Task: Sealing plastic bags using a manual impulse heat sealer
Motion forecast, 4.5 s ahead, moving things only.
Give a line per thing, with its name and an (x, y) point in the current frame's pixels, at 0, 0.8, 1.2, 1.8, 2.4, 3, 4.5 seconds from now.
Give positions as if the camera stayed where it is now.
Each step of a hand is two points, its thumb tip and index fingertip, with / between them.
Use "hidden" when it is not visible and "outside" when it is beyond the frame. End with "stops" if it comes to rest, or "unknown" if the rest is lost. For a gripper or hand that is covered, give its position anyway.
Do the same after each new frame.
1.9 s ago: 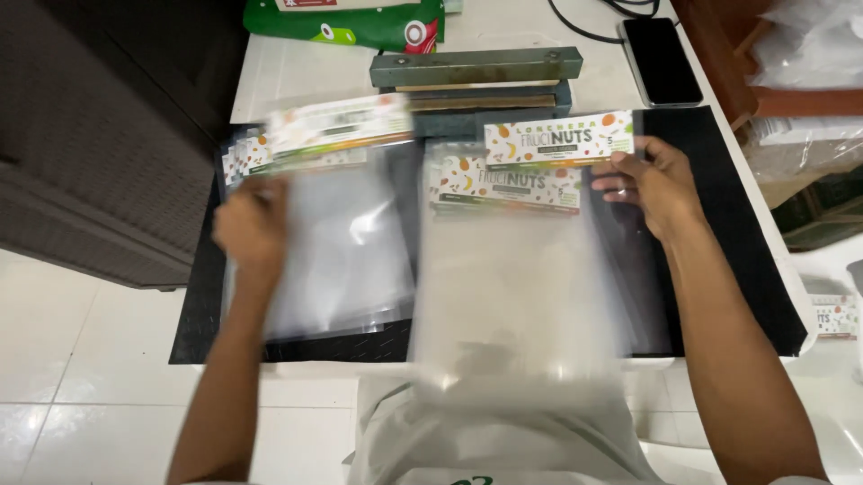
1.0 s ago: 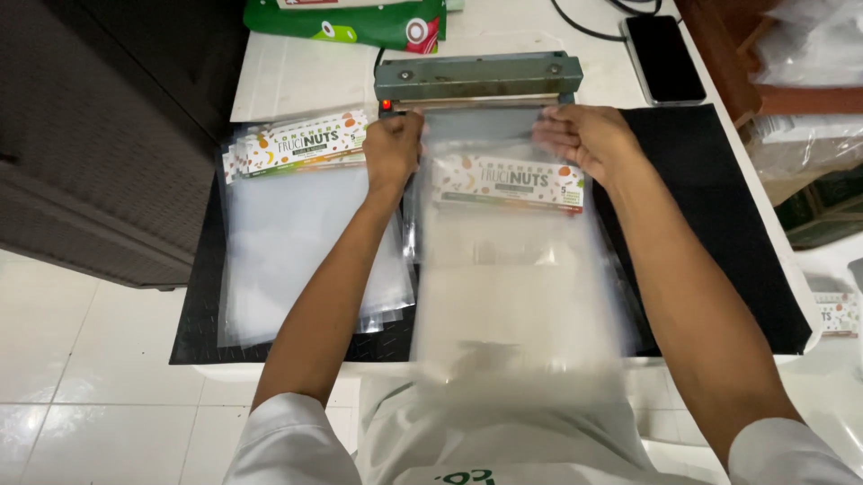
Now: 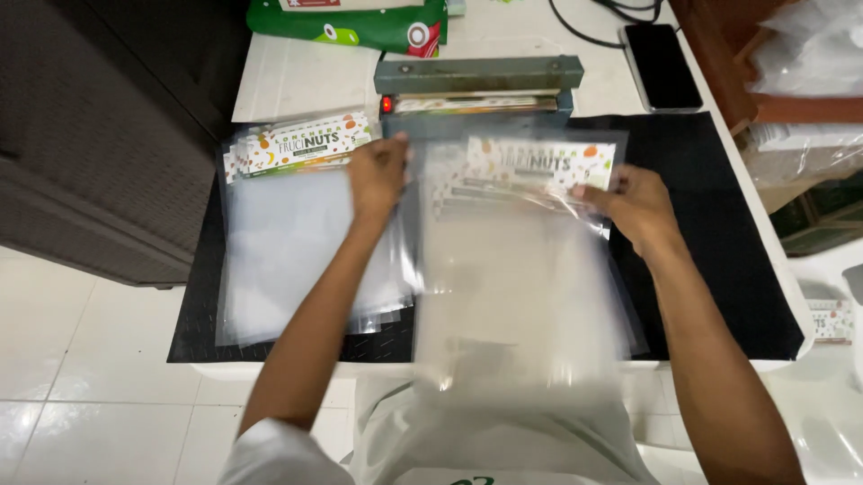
clear plastic bag with FruciNuts label: (488, 186) (318, 216) (318, 216) (318, 216) hidden hidden hidden
clear plastic bag with FruciNuts label: (533, 256) (495, 187) (490, 174) (490, 173) (335, 220) (319, 222) hidden
clear plastic bag with FruciNuts label: hidden (514, 275) (514, 275) (529, 255) (555, 236) (493, 184) (373, 207)
clear plastic bag with FruciNuts label: hidden hidden hidden hidden hidden (513, 279) (554, 238)
left hand: (402, 142)/(407, 154) (417, 134)/(421, 152) (422, 117)/(426, 127) (418, 114)/(426, 129) (280, 191)/(272, 204) (416, 138)/(420, 152) (315, 175)/(312, 187)
right hand: (570, 192)/(590, 188) (538, 124)/(540, 133) (557, 111)/(551, 115) (579, 190)/(598, 174) (597, 170)/(601, 166) (537, 122)/(542, 129) (600, 178)/(608, 168)

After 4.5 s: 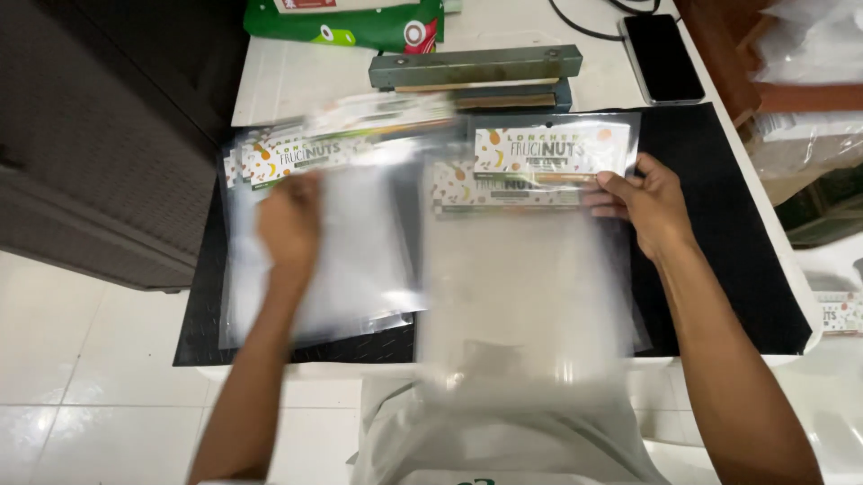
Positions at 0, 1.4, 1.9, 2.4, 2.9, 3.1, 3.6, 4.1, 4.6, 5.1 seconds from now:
clear plastic bag with FruciNuts label: (371, 209) (320, 224) (320, 224) hidden hidden hidden hidden hidden hidden hidden
clear plastic bag with FruciNuts label: (553, 237) (488, 175) (490, 177) (334, 214) (322, 222) (322, 222) (322, 222) (322, 222) hidden hidden
clear plastic bag with FruciNuts label: hidden (515, 269) (547, 250) (543, 229) (496, 184) (493, 177) (492, 171) (487, 168) (323, 216) (323, 220)
clear plastic bag with FruciNuts label: hidden hidden hidden hidden (515, 280) (515, 280) (515, 263) (565, 233) (543, 227) (496, 188)
left hand: (313, 178)/(310, 190) (416, 121)/(421, 134) (414, 125)/(424, 144) (266, 190)/(252, 199) (408, 128)/(421, 146) (406, 125)/(419, 137) (413, 120)/(417, 138) (415, 122)/(422, 139) (261, 195)/(228, 197) (414, 129)/(420, 145)
right hand: (598, 176)/(606, 165) (570, 204)/(600, 171) (579, 190)/(610, 198) (581, 156)/(587, 155) (536, 115)/(538, 124) (534, 119)/(539, 127) (569, 203)/(594, 181) (608, 166)/(620, 161) (592, 160)/(594, 152) (539, 115)/(538, 122)

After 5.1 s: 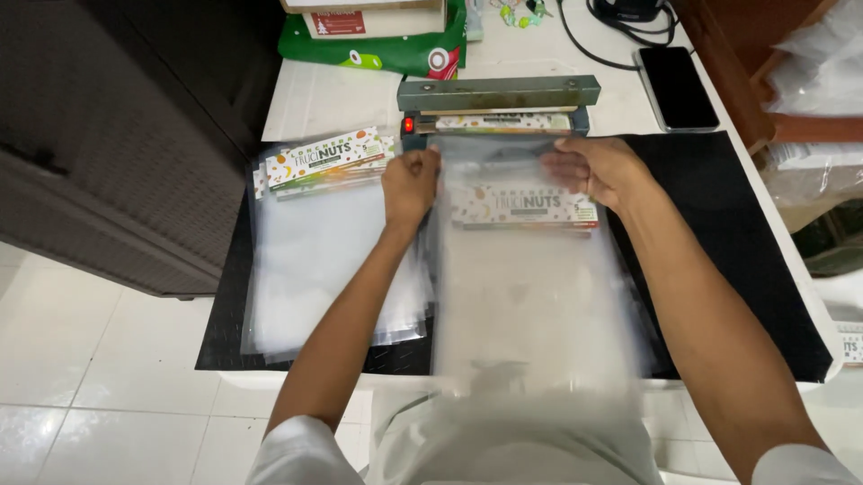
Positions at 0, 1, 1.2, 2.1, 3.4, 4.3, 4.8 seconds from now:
clear plastic bag with FruciNuts label: (512, 209) (511, 193) (512, 189) (495, 197) hidden hidden hidden
stack of labeled clear plastic bags: (337, 245) (337, 245) (337, 245) (337, 245) (332, 245) (319, 259) (349, 228)
left hand: (434, 151)/(438, 166) (440, 141)/(447, 155) (440, 141)/(447, 154) (425, 150)/(436, 165) (278, 211)/(259, 212) (273, 255)/(247, 245) (290, 253)/(261, 238)
right hand: (555, 141)/(554, 147) (593, 168)/(590, 153) (618, 167)/(621, 158) (648, 181)/(641, 174) (361, 216)/(381, 184) (384, 209)/(335, 166) (441, 230)/(461, 188)

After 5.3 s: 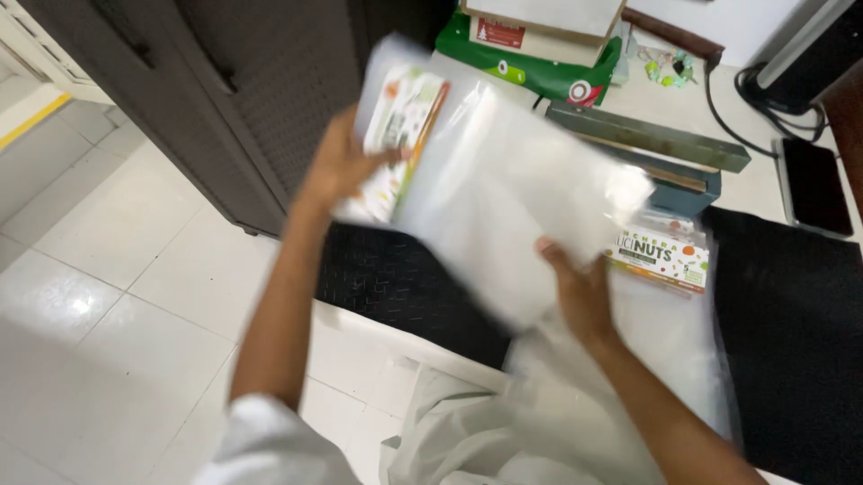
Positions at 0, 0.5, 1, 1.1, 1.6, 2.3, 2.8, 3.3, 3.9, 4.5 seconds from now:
stack of labeled clear plastic bags: (492, 182) (433, 222) (443, 220) stops
clear plastic bag with FruciNuts label: (620, 337) (620, 337) (620, 325) (619, 317) (623, 293) (615, 227) (610, 224) (611, 222) (449, 224) (416, 223)
clear plastic bag with FruciNuts label: hidden hidden hidden hidden hidden (595, 330) (595, 330) (600, 325) (610, 317) (607, 268)
left hand: (408, 167)/(395, 127) (435, 170)/(460, 125) (573, 267)/(541, 220) (560, 253)/(540, 222) (560, 212)/(554, 202) (558, 170)/(554, 176) (559, 164)/(557, 176) (564, 166)/(561, 174) (403, 185)/(407, 186) (553, 191)/(552, 205)
right hand: (539, 236)/(550, 226) (445, 361)/(431, 364) (659, 285)/(715, 259) (671, 276)/(719, 252) (689, 227)/(683, 233) (684, 189)/(675, 193) (674, 278)/(704, 250) (693, 276)/(704, 264) (682, 264)/(712, 279) (684, 198)/(679, 201)

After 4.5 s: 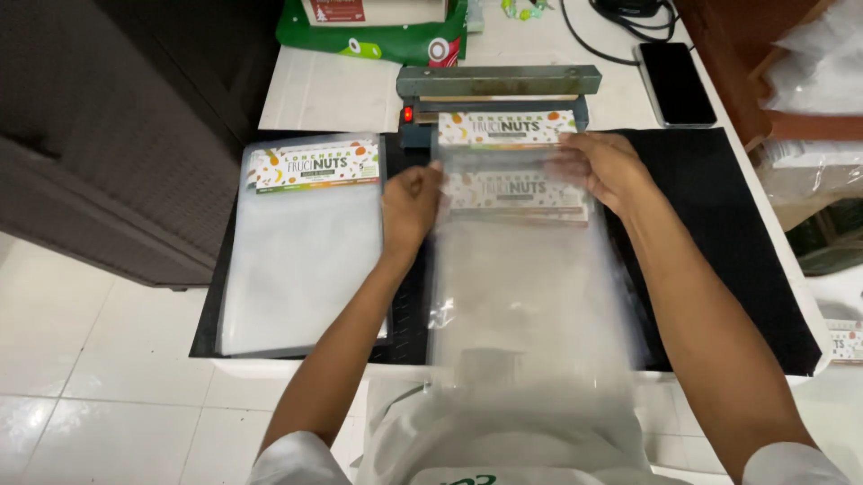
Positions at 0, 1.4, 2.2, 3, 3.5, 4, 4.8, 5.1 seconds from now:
clear plastic bag with FruciNuts label: (510, 226) (503, 180) (314, 235) (314, 235) (314, 235) hidden hidden hidden
clear plastic bag with FruciNuts label: hidden (537, 265) (520, 235) (504, 184) (501, 184) (408, 213) (318, 234) (318, 234)
clear plastic bag with FruciNuts label: hidden hidden hidden (522, 286) (539, 271) (556, 254) (497, 194) (500, 181)
left hand: (437, 165)/(443, 179) (432, 128)/(437, 146) (361, 183)/(325, 178) (428, 129)/(434, 144) (432, 126)/(439, 146) (344, 173)/(353, 181) (432, 140)/(435, 158) (431, 127)/(437, 142)
right hand: (558, 136)/(557, 139) (608, 200)/(609, 187) (552, 154)/(557, 147) (578, 150)/(568, 136) (597, 193)/(613, 186) (602, 190)/(612, 178) (555, 135)/(557, 141) (560, 121)/(560, 127)

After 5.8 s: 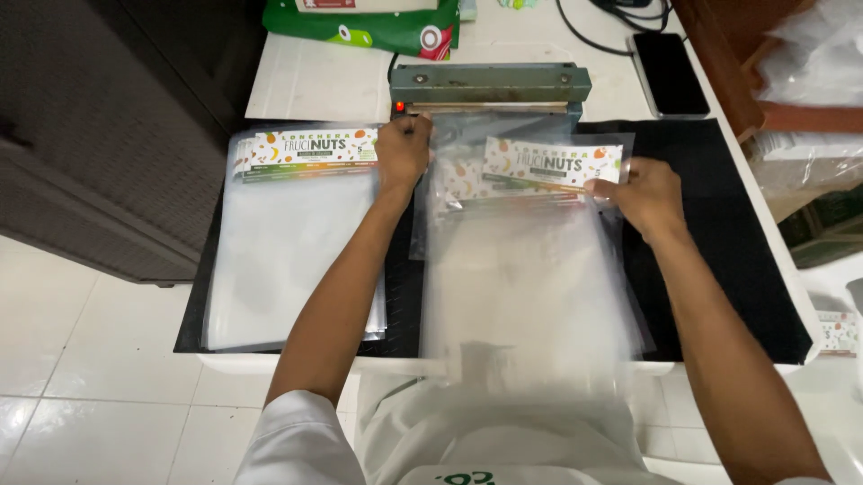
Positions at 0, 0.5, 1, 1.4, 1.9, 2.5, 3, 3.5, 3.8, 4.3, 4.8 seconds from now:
clear plastic bag with FruciNuts label: (494, 175) (383, 215) (304, 229) (304, 229) (304, 229) (304, 229) hidden hidden hidden hidden hidden
clear plastic bag with FruciNuts label: (539, 253) (554, 241) (525, 234) (495, 179) (493, 176) (498, 174) (330, 219) (307, 229) stops
clear plastic bag with FruciNuts label: hidden hidden hidden (516, 275) (516, 275) (528, 263) (535, 248) (543, 242) (519, 233) (504, 187) (502, 173)
left hand: (427, 116)/(431, 131) (335, 168)/(331, 171) (352, 156)/(368, 165) (422, 128)/(433, 150) (426, 124)/(434, 140) (425, 126)/(433, 139) (263, 189)/(268, 198) (414, 173)/(402, 172) (452, 176)/(456, 193) (437, 140)/(441, 151) (436, 122)/(437, 129)
right hand: (587, 188)/(604, 179) (601, 176)/(608, 168) (567, 147)/(569, 144) (543, 119)/(541, 127) (569, 179)/(579, 150) (592, 193)/(597, 181) (580, 181)/(586, 171) (600, 162)/(611, 149) (565, 141)/(568, 135) (554, 123)/(551, 130) (573, 133)/(577, 129)

